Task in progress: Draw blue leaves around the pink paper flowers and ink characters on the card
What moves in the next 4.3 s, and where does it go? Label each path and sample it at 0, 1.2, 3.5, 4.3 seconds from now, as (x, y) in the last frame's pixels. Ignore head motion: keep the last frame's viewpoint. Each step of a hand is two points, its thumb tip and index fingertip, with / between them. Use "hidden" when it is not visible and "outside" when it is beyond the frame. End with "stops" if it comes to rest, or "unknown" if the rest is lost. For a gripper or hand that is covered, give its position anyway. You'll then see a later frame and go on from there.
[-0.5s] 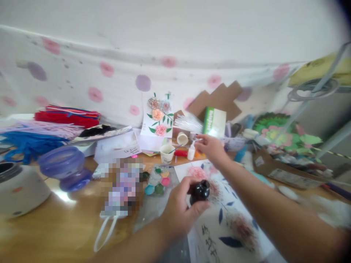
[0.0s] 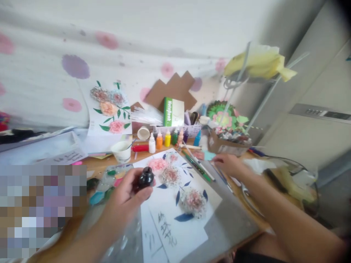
small black ink bottle: (145, 179) (155, 189) (169, 213) (179, 144)
translucent bottle cap: hidden (173, 181) (189, 199) (181, 134)
left hand: (153, 184)/(150, 177) (161, 195)/(163, 181) (169, 214)/(170, 189) (142, 179)/(143, 179)
right hand: (213, 162)/(214, 161) (173, 190)/(169, 178) (184, 197)/(184, 193) (184, 144)/(186, 142)

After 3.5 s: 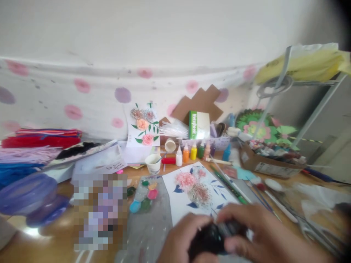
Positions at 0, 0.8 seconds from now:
small black ink bottle: (207, 240) (206, 158)
translucent bottle cap: (230, 229) (207, 147)
left hand: (209, 243)/(204, 211) (176, 195)/(176, 195)
right hand: (224, 226)/(222, 220) (212, 158)/(213, 155)

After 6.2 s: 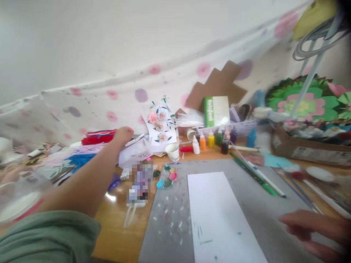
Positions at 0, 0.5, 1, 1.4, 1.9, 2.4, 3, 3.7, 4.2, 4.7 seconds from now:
shallow white box: (133, 152) (136, 148) (160, 131) (220, 214) (244, 226) (240, 223) (240, 223) (241, 218) (236, 214) (232, 223)
flat wooden stick: hidden hidden hidden (211, 216) hidden hidden hidden hidden hidden (225, 208)
white cotton pads: hidden hidden hidden (215, 207) (257, 237) (250, 226) (250, 227) (249, 221) (244, 215) (225, 223)

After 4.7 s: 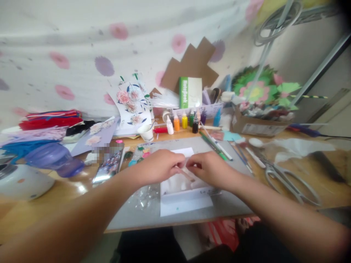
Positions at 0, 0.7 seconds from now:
flat wooden stick: (186, 174) (207, 135)
left hand: (179, 170)/(180, 171) (170, 203)/(175, 162)
right hand: (192, 169)/(185, 173) (213, 141)/(207, 146)

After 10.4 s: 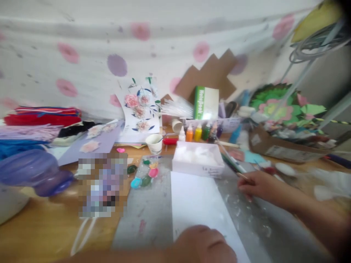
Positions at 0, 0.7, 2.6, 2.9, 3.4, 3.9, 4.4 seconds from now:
shallow white box: (198, 159) (198, 159) (198, 159) (198, 159) (200, 160) (191, 164) (191, 163)
flat wooden stick: (244, 178) (240, 183) (252, 194) (252, 194) hidden hidden hidden
clear plastic sheet with glue dots: (253, 216) (253, 216) (253, 216) (253, 216) (253, 216) (232, 229) (237, 234)
left hand: outside (214, 230)/(218, 231) (212, 223)/(213, 225) (212, 225)/(213, 230) (201, 204)/(203, 211) (195, 204)/(198, 197) (195, 212)/(197, 211)

